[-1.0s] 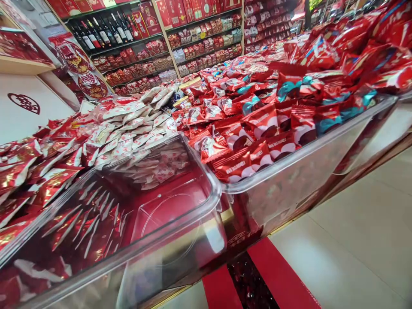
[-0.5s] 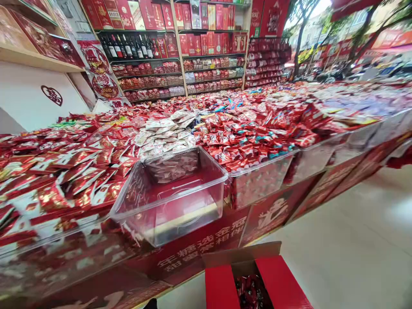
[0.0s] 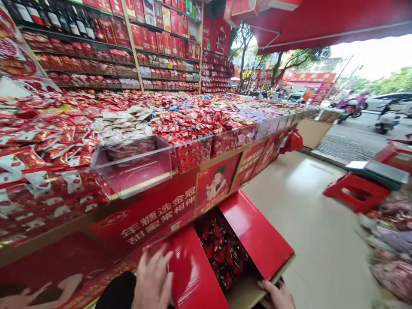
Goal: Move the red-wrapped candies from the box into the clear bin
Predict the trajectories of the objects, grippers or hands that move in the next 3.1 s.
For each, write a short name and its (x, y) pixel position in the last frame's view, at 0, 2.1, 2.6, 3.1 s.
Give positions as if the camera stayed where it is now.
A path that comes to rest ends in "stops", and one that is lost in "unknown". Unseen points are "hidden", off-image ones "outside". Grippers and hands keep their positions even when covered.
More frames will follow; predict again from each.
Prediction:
red cardboard box of candies: (220, 253) hidden hidden (164, 221)

